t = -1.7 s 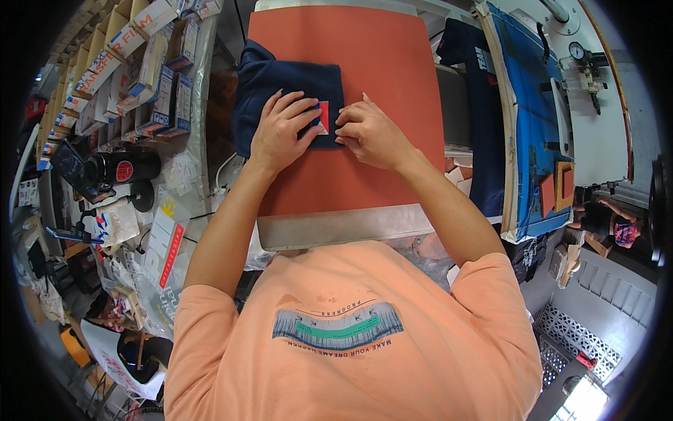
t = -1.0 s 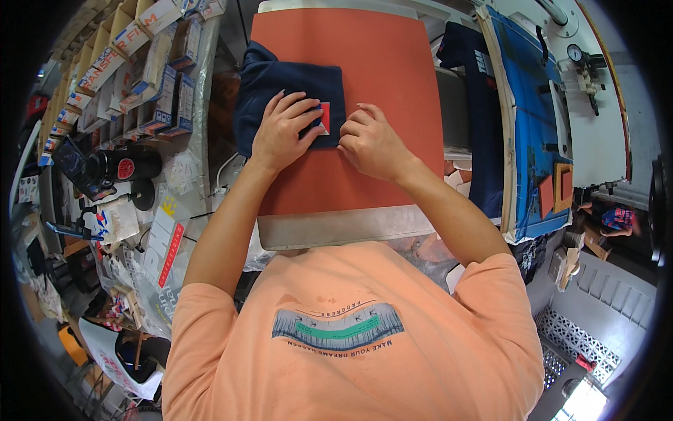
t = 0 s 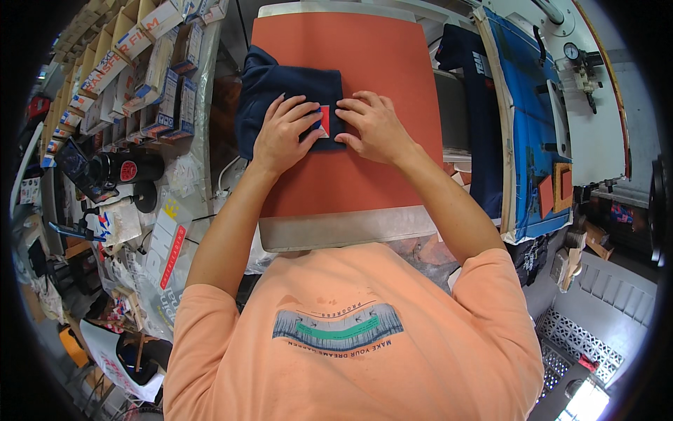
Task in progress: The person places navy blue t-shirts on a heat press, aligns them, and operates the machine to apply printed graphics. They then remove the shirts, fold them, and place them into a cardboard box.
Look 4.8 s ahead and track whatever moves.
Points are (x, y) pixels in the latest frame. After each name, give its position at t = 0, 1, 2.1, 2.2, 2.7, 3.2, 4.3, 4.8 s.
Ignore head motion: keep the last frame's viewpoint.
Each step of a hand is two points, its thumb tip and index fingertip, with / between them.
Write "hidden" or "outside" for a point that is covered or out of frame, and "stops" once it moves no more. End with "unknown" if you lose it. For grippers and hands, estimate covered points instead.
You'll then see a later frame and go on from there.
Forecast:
blue and white sliding heat press head: (547, 124) (547, 124) (544, 126) (541, 126) (524, 119) (448, 107) (397, 95) (397, 95)
left hand: (321, 132)/(319, 116) (322, 132)/(321, 116) (260, 125)/(265, 111) (259, 127)/(264, 113) (262, 120)/(265, 96) (262, 118)/(253, 77) (171, 106)/(172, 79) (461, 204)/(449, 193)
right hand: (341, 139)/(341, 113) (333, 129)/(334, 117) (580, 176)/(587, 190) (571, 172)/(578, 189) (548, 172)/(563, 182) (479, 191)/(576, 184) unknown

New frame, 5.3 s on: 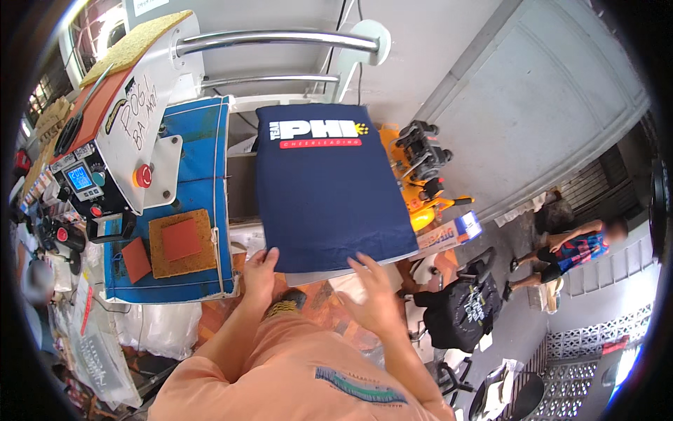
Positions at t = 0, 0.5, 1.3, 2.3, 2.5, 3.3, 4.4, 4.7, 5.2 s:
navy t-shirt with TEAM PHI print: (328, 189) (380, 205) (446, 393) outside (178, 420) (282, 377) (287, 349) (277, 318) (254, 188)
small clear backing film: hidden hidden (379, 369) (187, 351) (181, 333) hidden hidden hidden hidden
left hand: (276, 249)/(280, 250) (277, 219)/(299, 216) (363, 374)/(356, 364) (214, 417)/(202, 413) (202, 409)/(197, 408) (275, 378)/(269, 379) (276, 341)/(269, 334) (230, 324)/(224, 317) (219, 128)/(219, 123)
right hand: (344, 290)/(356, 262) (419, 286)/(405, 267) (388, 373)/(397, 362) (180, 349)/(183, 344) (179, 337)/(180, 326) (285, 366)/(284, 364) (291, 345)/(273, 337) (305, 302)/(287, 281) (316, 140)/(304, 140)

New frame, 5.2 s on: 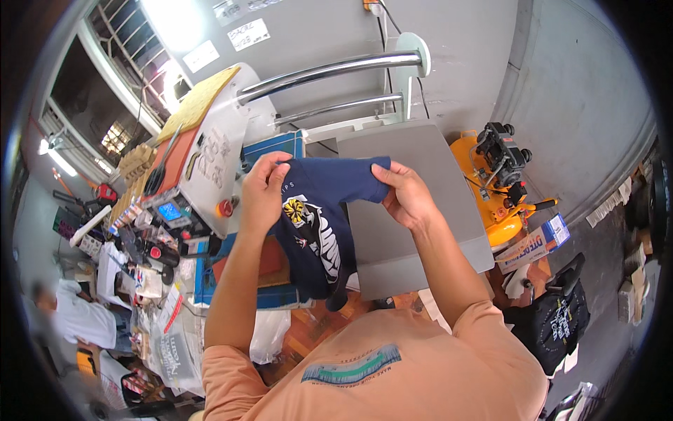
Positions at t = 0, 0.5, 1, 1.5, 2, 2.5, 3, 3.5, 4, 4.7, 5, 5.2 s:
navy t-shirt with plain front: hidden hidden hidden hidden hidden hidden hidden (232, 220) (201, 239) (205, 351) (228, 371) (236, 375)
navy t-shirt with TEAM PHI print: (321, 216) (333, 197) (346, 183) (352, 178) (350, 185) (341, 208) (331, 232) stops
blue and white sliding heat press head: (216, 195) (216, 195) (216, 195) (216, 195) (216, 195) (258, 195) (265, 177) (211, 215) (250, 197) (315, 194) (312, 211) (283, 235)
small Philippine flag transfer: hidden hidden hidden hidden hidden hidden hidden (256, 218) (216, 239) (180, 326) (197, 355) hidden
left hand: (288, 167)/(288, 162) (315, 150)/(316, 154) (349, 191)/(349, 187) (363, 185)/(361, 178) (350, 201)/(350, 174) (381, 373)/(392, 338) (246, 337)/(260, 323) (227, 255)/(224, 246) (192, 250)/(193, 243) (191, 345)/(191, 340) (199, 359)/(198, 354) (206, 362)/(205, 356)
right hand: (377, 167)/(368, 168) (358, 144)/(359, 149) (385, 186)/(391, 172) (392, 169)/(396, 154) (367, 190)/(372, 170) (243, 227)/(231, 216) (226, 234)/(221, 206) (267, 235)/(287, 227) (388, 164)/(425, 147) (452, 146)/(481, 138) (458, 149)/(480, 150) unknown

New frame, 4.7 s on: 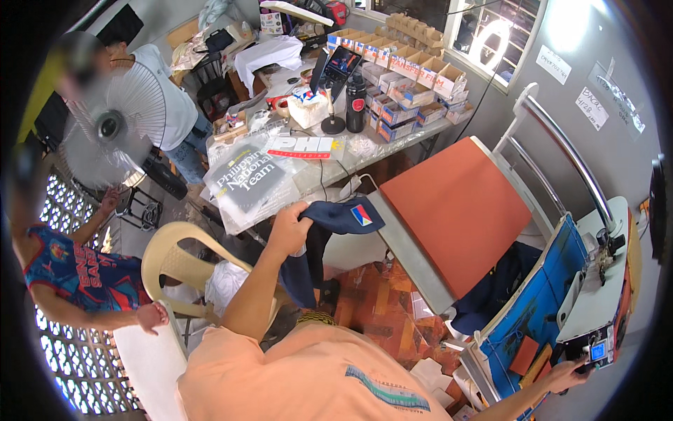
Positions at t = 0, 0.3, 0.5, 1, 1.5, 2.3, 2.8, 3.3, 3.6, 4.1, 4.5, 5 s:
navy t-shirt with plain front: (316, 237) (311, 277) (314, 290) (318, 302) (306, 337) (329, 310) (356, 311) (383, 288) (398, 251) (394, 232) (367, 259) (422, 195)
blue and white sliding heat press head: (568, 305) (567, 305) (564, 325) stops
small Philippine flag transfer: (361, 216) (344, 262) hidden hidden hidden hidden hidden hidden hidden hidden hidden hidden
left hand: (311, 217)/(314, 212) (302, 238)/(304, 231) (307, 250)/(310, 242) (315, 273)/(318, 263) (306, 315)/(309, 305) (276, 312)/(271, 303) (334, 308)/(339, 297) (299, 247)/(291, 237) (334, 193)/(322, 187) (342, 160)/(345, 154) (307, 178)/(316, 172) (456, 131)/(468, 128)

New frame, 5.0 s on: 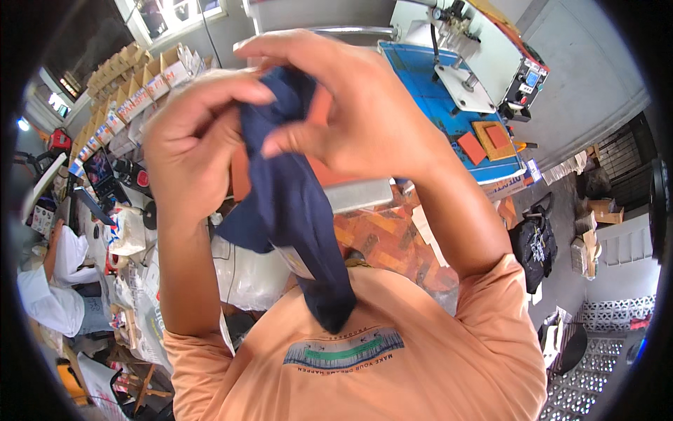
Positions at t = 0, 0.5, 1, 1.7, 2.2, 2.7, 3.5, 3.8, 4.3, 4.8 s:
navy t-shirt with plain front: (286, 200) (232, 120) (211, 167) (307, 232) (303, 232) (305, 168) (276, 183) (282, 204) (295, 99) (302, 130)
left hand: (229, 104)/(236, 87) (314, 244)/(295, 231) (99, 200)/(93, 192) (172, 252)/(161, 243) (179, 243)/(173, 242) (167, 195)/(163, 194) (177, 186)/(171, 186) (190, 209)/(191, 205) (198, 67)/(193, 71) (222, 73)/(221, 77)

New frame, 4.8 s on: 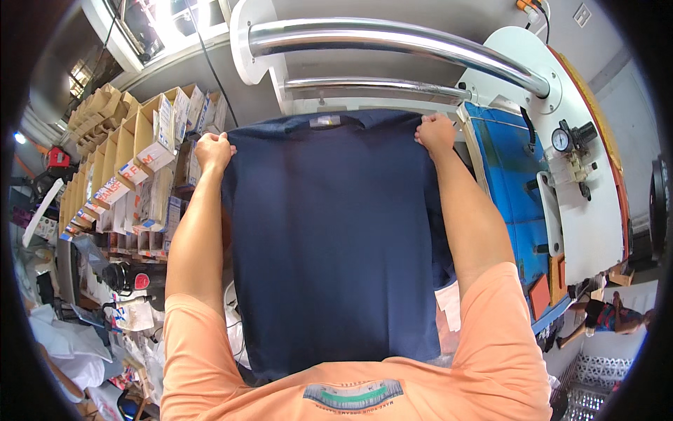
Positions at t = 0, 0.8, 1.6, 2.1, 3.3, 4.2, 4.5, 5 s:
navy t-shirt with plain front: (331, 237) (332, 259) (324, 270) (348, 308) hidden (321, 336) (330, 258) (332, 262)
left hand: (225, 135)/(225, 139) (250, 330)/(249, 332) (243, 348)/(243, 346) (163, 327)/(160, 316) unknown
right hand: (420, 117)/(420, 122) (436, 300)/(433, 302) (439, 324)/(438, 322) (459, 337)/(468, 332) unknown

